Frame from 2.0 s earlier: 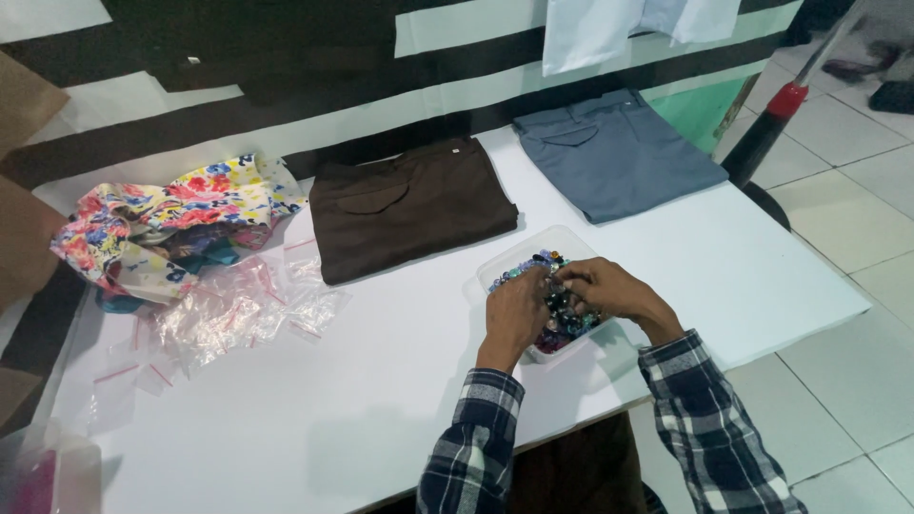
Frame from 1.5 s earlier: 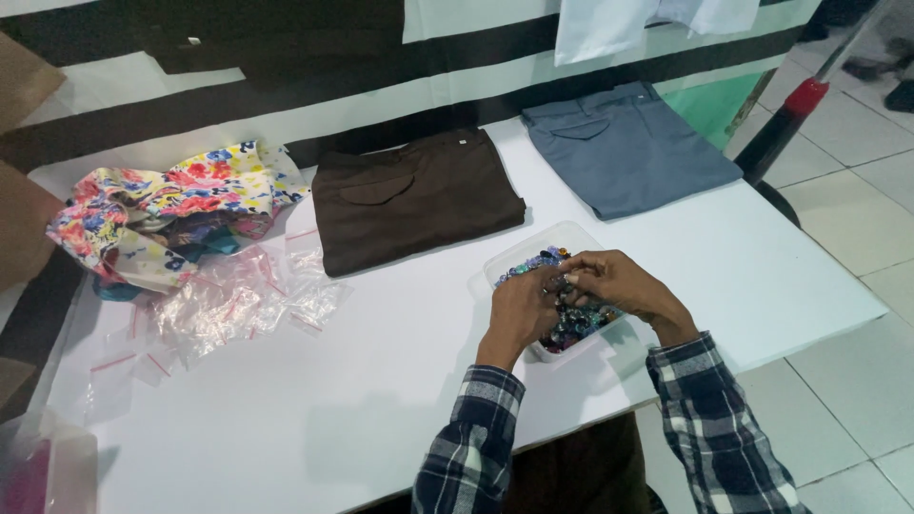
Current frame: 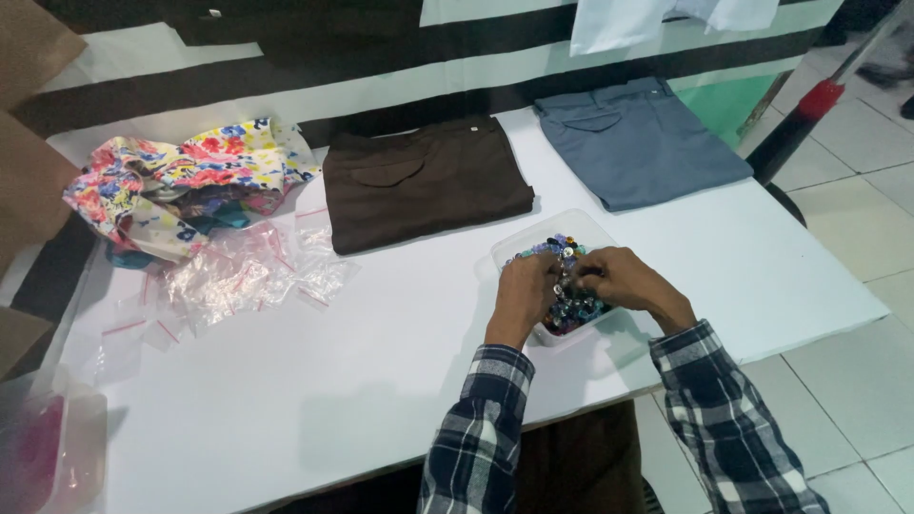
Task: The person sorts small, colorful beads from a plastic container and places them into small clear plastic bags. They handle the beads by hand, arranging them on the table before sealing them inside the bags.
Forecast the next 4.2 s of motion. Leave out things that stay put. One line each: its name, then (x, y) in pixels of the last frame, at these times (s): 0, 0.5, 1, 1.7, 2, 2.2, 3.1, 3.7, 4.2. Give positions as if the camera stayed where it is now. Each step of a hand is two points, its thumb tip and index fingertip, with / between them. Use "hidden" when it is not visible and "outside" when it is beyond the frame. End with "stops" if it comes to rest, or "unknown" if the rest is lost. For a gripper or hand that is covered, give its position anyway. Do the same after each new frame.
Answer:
teal translucent bead: hidden hidden hidden hidden hidden hidden (527, 247) (391, 288) (383, 289)
teal translucent bead: hidden hidden hidden hidden hidden hidden (532, 246) (402, 289) (389, 286)
left hand: (552, 276)/(559, 270) (549, 274)/(560, 254) (568, 277)/(568, 256) (565, 271)/(570, 256) (566, 266)/(572, 252) (564, 265)/(570, 255) (539, 253)/(541, 238) (407, 291)/(402, 283) (401, 297)/(395, 284)
right hand: (577, 283)/(573, 279) (568, 263)/(562, 262) (569, 260)/(562, 269) (571, 252)/(563, 259) (574, 248)/(571, 255) (575, 250)/(569, 255) (545, 250)/(536, 233) (419, 294)/(414, 280) (410, 291)/(407, 278)

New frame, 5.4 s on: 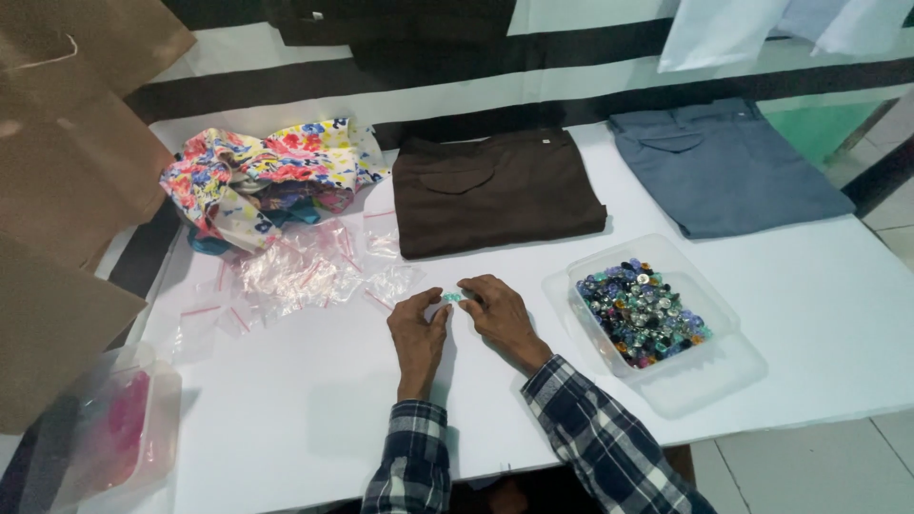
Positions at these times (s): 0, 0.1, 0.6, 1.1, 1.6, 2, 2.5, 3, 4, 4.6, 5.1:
left hand: (448, 308)/(439, 290) (447, 310)/(437, 291) (554, 287)/(556, 278) (582, 288)/(593, 285) (592, 288)/(601, 285) (597, 284)/(607, 279) (617, 281)/(625, 271) (604, 279)/(610, 268) (602, 286)/(610, 283) (597, 285)/(609, 274) (600, 283)/(608, 269)
right hand: (460, 300)/(459, 282) (464, 301)/(463, 282) (595, 297)/(588, 289) (627, 298)/(617, 290) (633, 299)/(613, 288) (632, 292)/(621, 281) (630, 285)/(620, 272) (632, 284)/(614, 277) (650, 292)/(644, 287) (633, 287)/(623, 274) (656, 280)/(637, 270)

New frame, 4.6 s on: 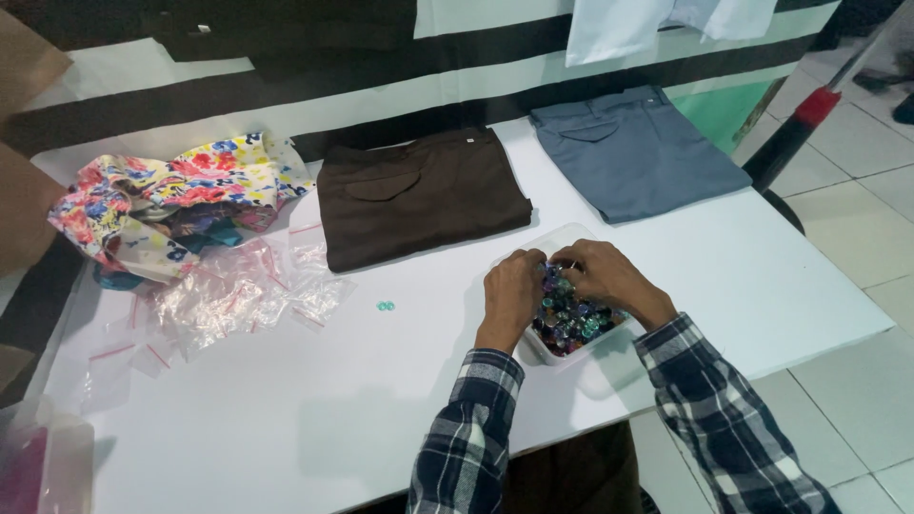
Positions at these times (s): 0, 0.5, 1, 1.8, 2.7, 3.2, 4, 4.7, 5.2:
teal translucent bead: hidden hidden hidden (547, 260) (538, 263) (403, 337) (390, 337) (395, 334) (406, 325)
teal translucent bead: hidden hidden hidden (557, 257) (547, 258) (436, 320) (400, 335) (403, 333) (414, 325)
left hand: (533, 272)/(543, 261) (536, 270)/(541, 256) (538, 271)/(544, 258) (543, 271)/(547, 254) (549, 267)/(551, 252) (418, 330)/(411, 321) (408, 331)/(397, 312) (409, 333)/(406, 316) (414, 335)/(387, 306)
right hand: (564, 271)/(556, 260) (586, 262)/(569, 254) (578, 270)/(568, 258) (563, 259)/(553, 249) (556, 260)/(548, 243) (447, 316)/(442, 298) (418, 332)/(416, 306) (418, 332)/(414, 311) (422, 331)/(423, 297)

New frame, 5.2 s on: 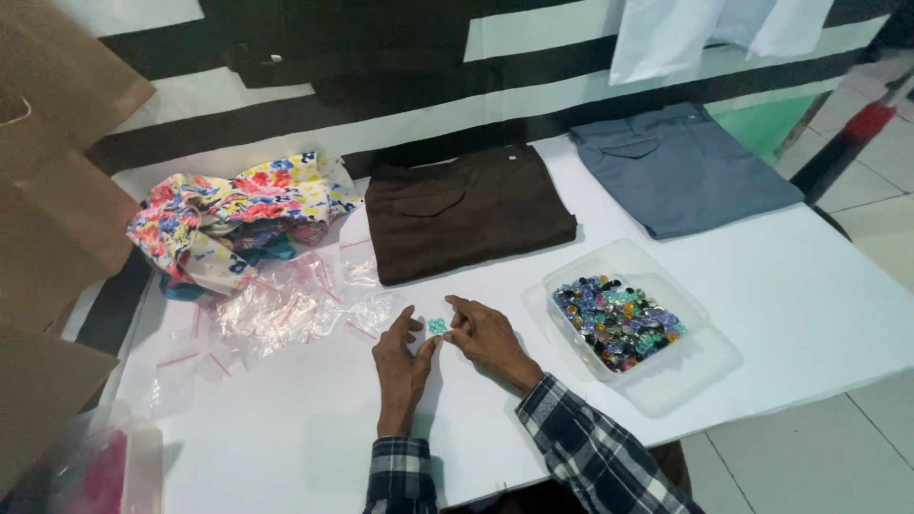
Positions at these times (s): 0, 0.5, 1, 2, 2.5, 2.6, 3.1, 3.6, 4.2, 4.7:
left hand: (438, 337)/(411, 308) (475, 314)/(462, 295) (583, 293)/(602, 284) (582, 282)/(591, 276) (574, 290)/(579, 282) (571, 290)/(582, 274) (576, 276)/(582, 262) (580, 279)/(583, 262) (586, 277)/(585, 257) (571, 285)/(563, 264)
right hand: (446, 333)/(446, 300) (499, 336)/(496, 319) (612, 283)/(603, 280) (608, 298)/(592, 302) (608, 314)/(598, 309) (604, 311)/(595, 307) (604, 307)/(589, 304) (589, 292)/(572, 280) (595, 274)/(588, 255) (578, 285)/(577, 258)

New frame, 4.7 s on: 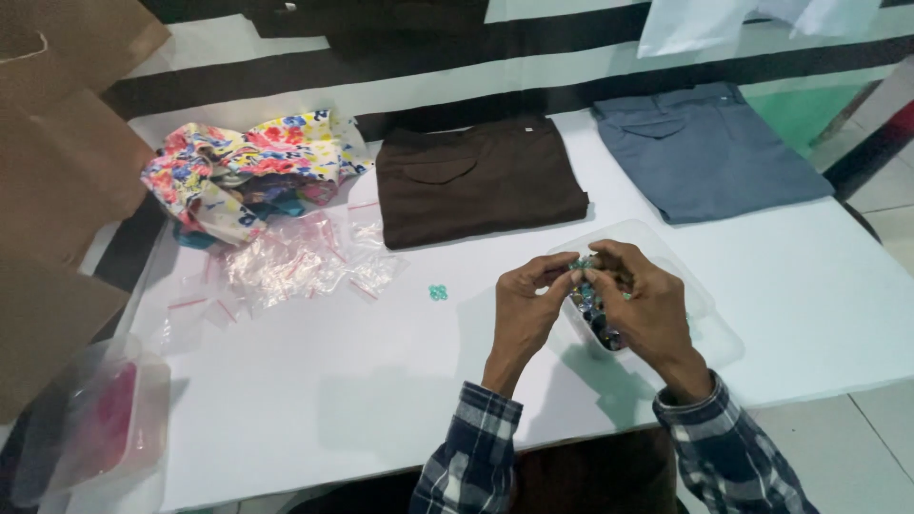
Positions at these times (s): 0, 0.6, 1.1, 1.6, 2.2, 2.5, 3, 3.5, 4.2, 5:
teal translucent bead: (577, 264) (424, 319) (419, 317) (427, 318) stops
teal translucent bead: (588, 263) (436, 318) stops
left hand: (583, 274)/(577, 252) (424, 325)/(423, 314) (423, 322)/(417, 310) (426, 323)/(423, 317) (429, 321)/(424, 315) (430, 319)/(423, 314) (454, 316)/(447, 305) (593, 305)/(608, 295) (596, 304)/(602, 281) (583, 302)/(597, 285)
right hand: (590, 275)/(592, 247) (442, 322)/(440, 311) (441, 318)/(444, 306) (441, 318)/(446, 309) (446, 317)/(449, 308) (446, 316)/(451, 308) (467, 328)/(465, 316) (631, 301)/(620, 291) (619, 286)/(609, 283) (616, 294)/(605, 292)

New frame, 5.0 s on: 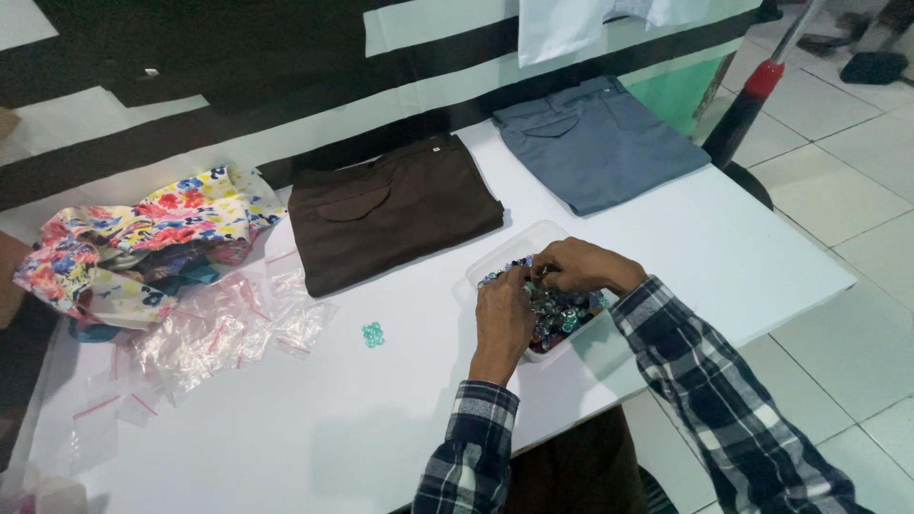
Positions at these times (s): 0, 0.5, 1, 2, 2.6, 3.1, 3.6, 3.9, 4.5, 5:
teal translucent bead: hidden hidden hidden hidden hidden hidden (521, 261) (516, 258) (443, 299) (379, 351)
teal translucent bead: hidden hidden hidden hidden hidden (528, 262) (530, 258) (525, 254) (462, 294) (385, 350)
left hand: (519, 295)/(528, 277) (534, 292)/(534, 275) (513, 281)/(513, 259) (513, 282)/(523, 269) (521, 295)/(529, 284) (525, 271)/(523, 245) (522, 267)/(524, 253) (523, 266)/(521, 250) (445, 306)/(438, 292) (376, 361)/(378, 353)
right hand: (545, 282)/(537, 282) (531, 280)/(520, 279) (529, 254)/(514, 255) (550, 263)/(535, 265) (546, 267)/(545, 264) (529, 263)/(523, 262) (534, 264)/(519, 251) (530, 266)/(524, 252) (464, 302)/(460, 285) (392, 357)/(386, 349)

